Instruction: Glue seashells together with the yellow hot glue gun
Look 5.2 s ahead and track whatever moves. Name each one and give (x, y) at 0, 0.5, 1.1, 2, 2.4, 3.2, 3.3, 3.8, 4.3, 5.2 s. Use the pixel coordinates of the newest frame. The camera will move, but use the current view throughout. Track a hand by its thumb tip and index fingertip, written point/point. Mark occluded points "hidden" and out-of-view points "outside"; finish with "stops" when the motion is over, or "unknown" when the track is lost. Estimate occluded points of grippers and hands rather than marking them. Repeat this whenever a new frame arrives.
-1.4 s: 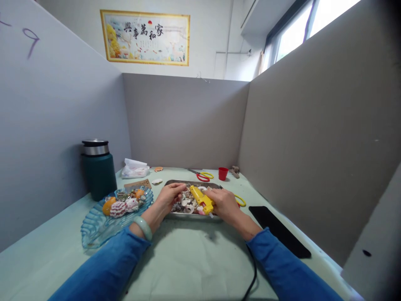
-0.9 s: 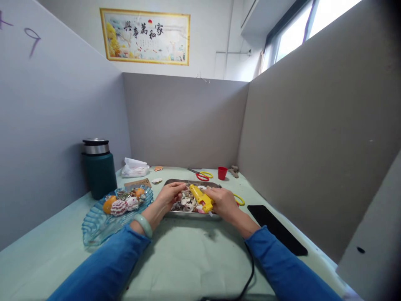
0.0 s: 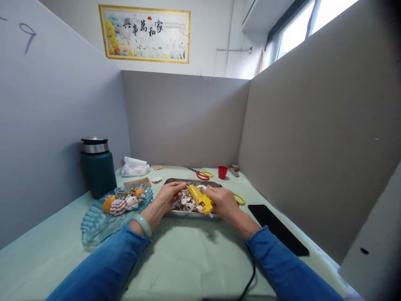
yellow hot glue gun: (201, 198) (202, 197) (200, 198) (207, 198) (210, 198) (204, 207) stops
small flat white seashell: (187, 186) (187, 182) (187, 183) (186, 181) (186, 180) (183, 177) (183, 177) (186, 175) (184, 174) (189, 177)
small white seashell: hidden hidden hidden hidden hidden hidden hidden hidden (175, 200) (190, 180)
left hand: (186, 185)/(185, 184) (186, 184)/(185, 183) (187, 184)/(186, 183) (184, 182)/(184, 182) (183, 182)/(183, 182) (181, 179)/(180, 179) (181, 179)/(180, 179) (185, 178)/(183, 177) (182, 175)/(182, 179) (188, 179)/(187, 177)

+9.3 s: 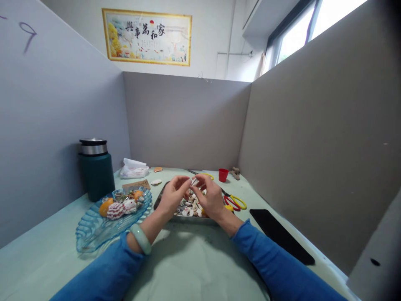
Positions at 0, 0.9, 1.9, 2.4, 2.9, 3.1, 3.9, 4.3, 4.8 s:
small flat white seashell: (193, 180) (191, 183) (189, 187) stops
left hand: (192, 182)/(191, 181) (191, 184)/(192, 184) (190, 186)/(190, 189) stops
right hand: (194, 187)/(195, 178) (192, 188)/(191, 182) (193, 189)/(191, 192) (192, 190)/(191, 191) (192, 191)/(191, 192) (192, 191)/(190, 193) (194, 188)/(190, 188) (195, 188)/(192, 188) (194, 189)/(193, 192)

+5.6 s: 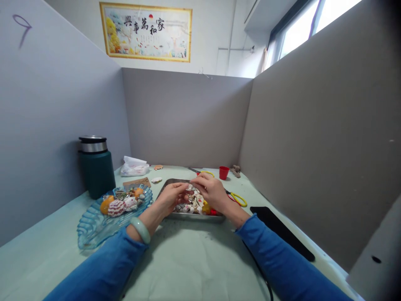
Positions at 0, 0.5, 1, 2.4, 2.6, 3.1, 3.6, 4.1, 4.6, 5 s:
small flat white seashell: (189, 186) (188, 188) (191, 184) (192, 183) (192, 183) (195, 186) (196, 186) stops
small white seashell: (190, 187) (190, 189) (193, 185) (193, 183) (193, 184) (196, 187) (197, 187) stops
right hand: (194, 184)/(191, 184) (191, 188)/(191, 188) (193, 185)/(196, 187) (194, 183)/(194, 180) (194, 184)/(193, 182) (196, 188)/(196, 185) (198, 187)/(197, 183) (198, 187)/(198, 183) stops

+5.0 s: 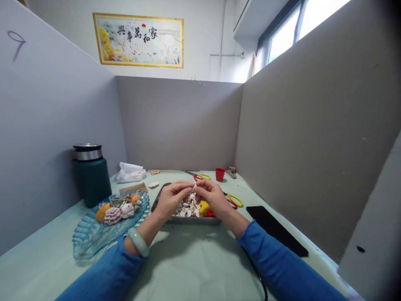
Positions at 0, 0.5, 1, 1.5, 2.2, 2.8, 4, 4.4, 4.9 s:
small flat white seashell: (194, 187) (192, 188) (190, 191) (191, 191) (189, 197) (190, 193) (190, 193) (190, 194) (189, 187)
small white seashell: (195, 188) (193, 190) (192, 192) (192, 192) (191, 198) (191, 194) (191, 195) (191, 196) (191, 188)
left hand: (191, 189)/(195, 187) (192, 190)/(192, 188) (191, 189)/(190, 192) (193, 190)/(190, 194) (193, 195)/(188, 199) (191, 191)/(188, 194) (190, 195)/(188, 195) (188, 195)/(189, 196) (188, 189)/(190, 188)
right hand: (195, 188)/(196, 187) (192, 192)/(193, 189) (192, 194)/(191, 191) (192, 193)/(192, 192) (189, 199)/(193, 198) (191, 195)/(191, 190) (191, 197)/(192, 195) (190, 199)/(192, 197) (193, 193)/(193, 190)

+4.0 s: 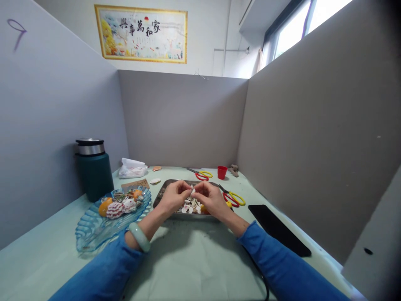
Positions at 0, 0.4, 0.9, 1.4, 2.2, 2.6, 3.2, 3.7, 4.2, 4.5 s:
left hand: (192, 191)/(191, 192) (190, 192)/(191, 193) (191, 185)/(192, 184) (196, 187)/(194, 183) (193, 187)/(193, 183) (193, 187)/(194, 187) (192, 189)/(194, 189) (193, 191)/(195, 191) (194, 188)/(196, 187) (195, 189)/(195, 187)
right hand: (193, 193)/(194, 192) (192, 195)/(194, 194) (195, 190)/(196, 187) (197, 187)/(197, 182) (196, 186)/(196, 186) (196, 186)/(196, 188) (196, 189)/(196, 189) (196, 190)/(196, 191) (198, 187)/(199, 189) (197, 187)/(199, 188)

